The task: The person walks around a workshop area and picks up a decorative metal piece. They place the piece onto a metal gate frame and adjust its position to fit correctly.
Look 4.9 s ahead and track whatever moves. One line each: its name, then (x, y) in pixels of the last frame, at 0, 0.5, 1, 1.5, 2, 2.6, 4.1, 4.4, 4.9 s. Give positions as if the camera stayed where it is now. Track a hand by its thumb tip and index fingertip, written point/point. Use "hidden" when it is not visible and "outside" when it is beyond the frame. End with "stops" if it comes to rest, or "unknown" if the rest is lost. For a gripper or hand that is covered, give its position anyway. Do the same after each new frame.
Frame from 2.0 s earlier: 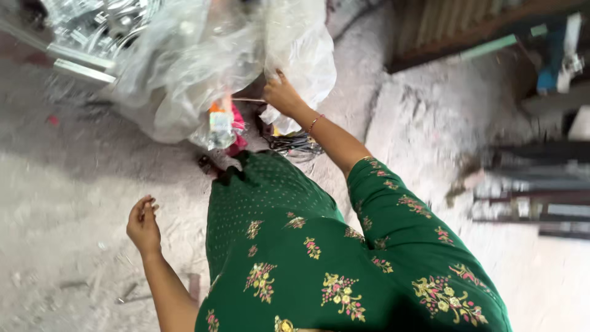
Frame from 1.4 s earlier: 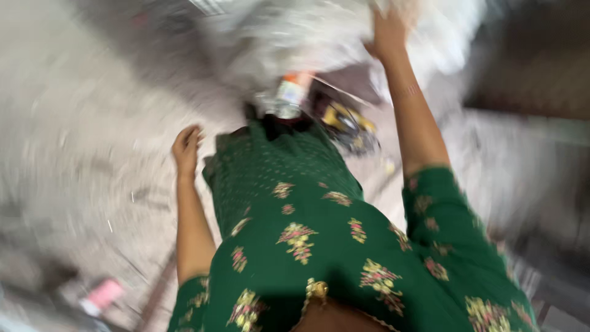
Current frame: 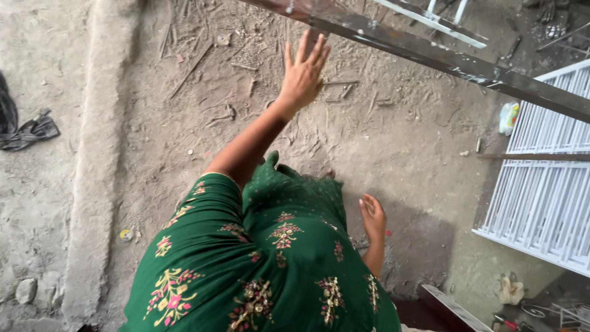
left hand: (322, 81)/(330, 44) (313, 66)/(322, 20) (226, 184)/(215, 178) (257, 258)/(250, 268) (239, 202)/(227, 208) (378, 63)/(379, 59) (485, 177)/(490, 176) (478, 218)/(484, 214) (536, 246)/(531, 244)
right hand: (361, 201)/(365, 194) (401, 141)/(402, 134) (325, 81)/(318, 80) (241, 65)/(232, 61) (317, 53)/(309, 42) (452, 132)/(447, 133) (381, 235)/(403, 253) (395, 264)/(411, 280) (459, 282)/(470, 286)

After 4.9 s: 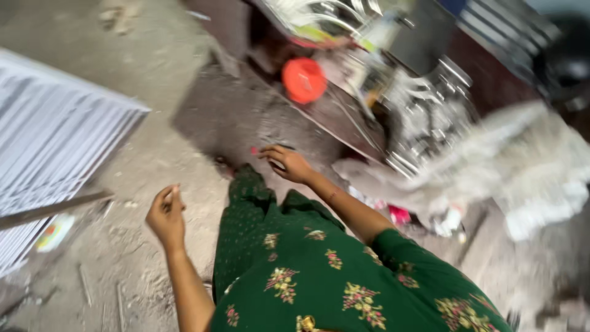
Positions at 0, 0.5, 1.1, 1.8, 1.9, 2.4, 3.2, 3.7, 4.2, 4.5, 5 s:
left hand: (176, 189)/(175, 186) (133, 111)/(132, 105) (85, 11)/(84, 6) outside outside outside outside outside outside outside outside
right hand: (269, 163)/(260, 156) (210, 100)/(194, 87) (222, 76)/(222, 60) (201, 51)/(209, 41) (198, 55)/(207, 42) (172, 64)/(190, 62) (154, 41)/(177, 53) (188, 23)/(199, 29) (198, 86)/(201, 93) (177, 114)/(180, 117) (115, 201)/(130, 195)

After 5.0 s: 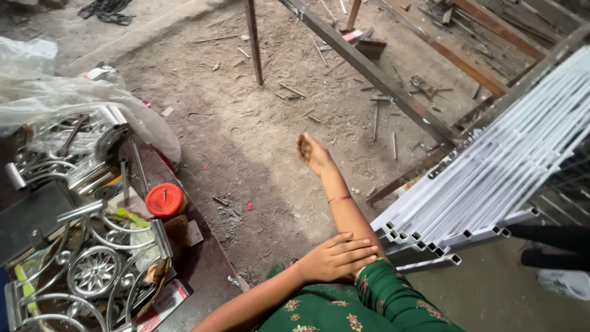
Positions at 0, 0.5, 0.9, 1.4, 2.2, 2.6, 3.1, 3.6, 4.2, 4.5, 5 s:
left hand: (356, 267)/(373, 257) (348, 270)/(360, 266) (341, 238)/(347, 234) (303, 151)/(305, 150) (314, 84)/(309, 78) (336, 80)/(349, 78) (351, 98)/(350, 102) (335, 62)/(350, 48) (246, 24)/(245, 24) (196, 97)/(188, 99) (172, 101)/(166, 105)
right hand: (302, 130)/(294, 134) (350, 121)/(344, 119) (330, 122)/(327, 121) (291, 83)/(286, 84) (320, 16)/(314, 15) (371, 18)/(362, 16) (410, 89)/(406, 91) (360, 99)/(384, 91) (307, 28)/(314, 14) (290, 7)/outside (276, 4)/outside

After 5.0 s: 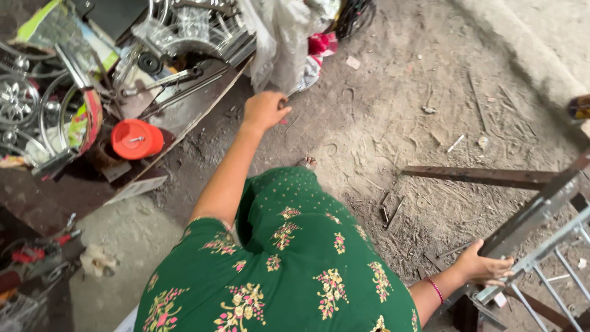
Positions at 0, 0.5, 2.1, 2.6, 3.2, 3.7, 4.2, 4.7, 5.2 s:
left hand: (289, 111)/(285, 101) (273, 109)/(267, 101) outside unknown
right hand: (482, 240)/(519, 256) (509, 242)/(519, 245) outside outside outside outside outside outside outside

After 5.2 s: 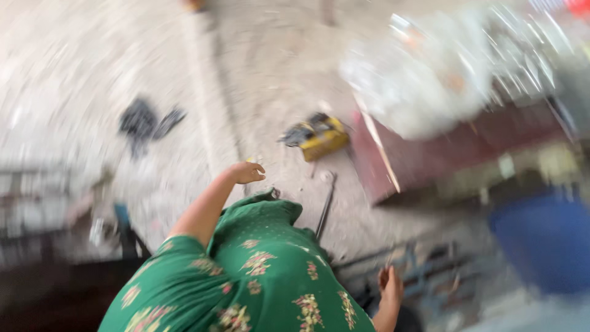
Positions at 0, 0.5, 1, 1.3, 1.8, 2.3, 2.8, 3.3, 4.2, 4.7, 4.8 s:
left hand: (266, 180)/(265, 173) (227, 219)/(221, 222) (209, 216)/(209, 216) (211, 188)/(209, 193) (205, 169)/(203, 177) (175, 129)/(170, 135) (191, 63)/(190, 66) outside outside outside outside
right hand: (392, 258)/(384, 258) (327, 133)/(324, 136) (287, 108)/(284, 109) (336, 76)/(334, 76) (272, 44)/(270, 45) (264, 20)/(261, 20) (297, 18)/(294, 17) outside outside outside outside

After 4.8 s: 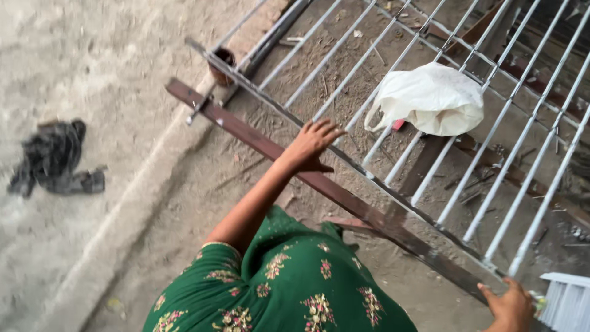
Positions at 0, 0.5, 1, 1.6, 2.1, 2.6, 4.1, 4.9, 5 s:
left hand: (333, 174)/(347, 131) (388, 186)/(399, 162) (417, 181)/(419, 152) (356, 182)/(355, 165) (347, 191)/(347, 179) (349, 165)/(347, 156) (396, 219)/(387, 177) (390, 216)/(380, 182) (389, 216)/(378, 182)
right hand: (470, 275)/(499, 266) (447, 194)/(451, 173) (473, 179)/(483, 159) (513, 208)/(508, 208) (515, 196)/(510, 189) (501, 201)/(499, 200) (425, 221)/(440, 199) (413, 235)/(422, 212) (411, 232)/(423, 210)

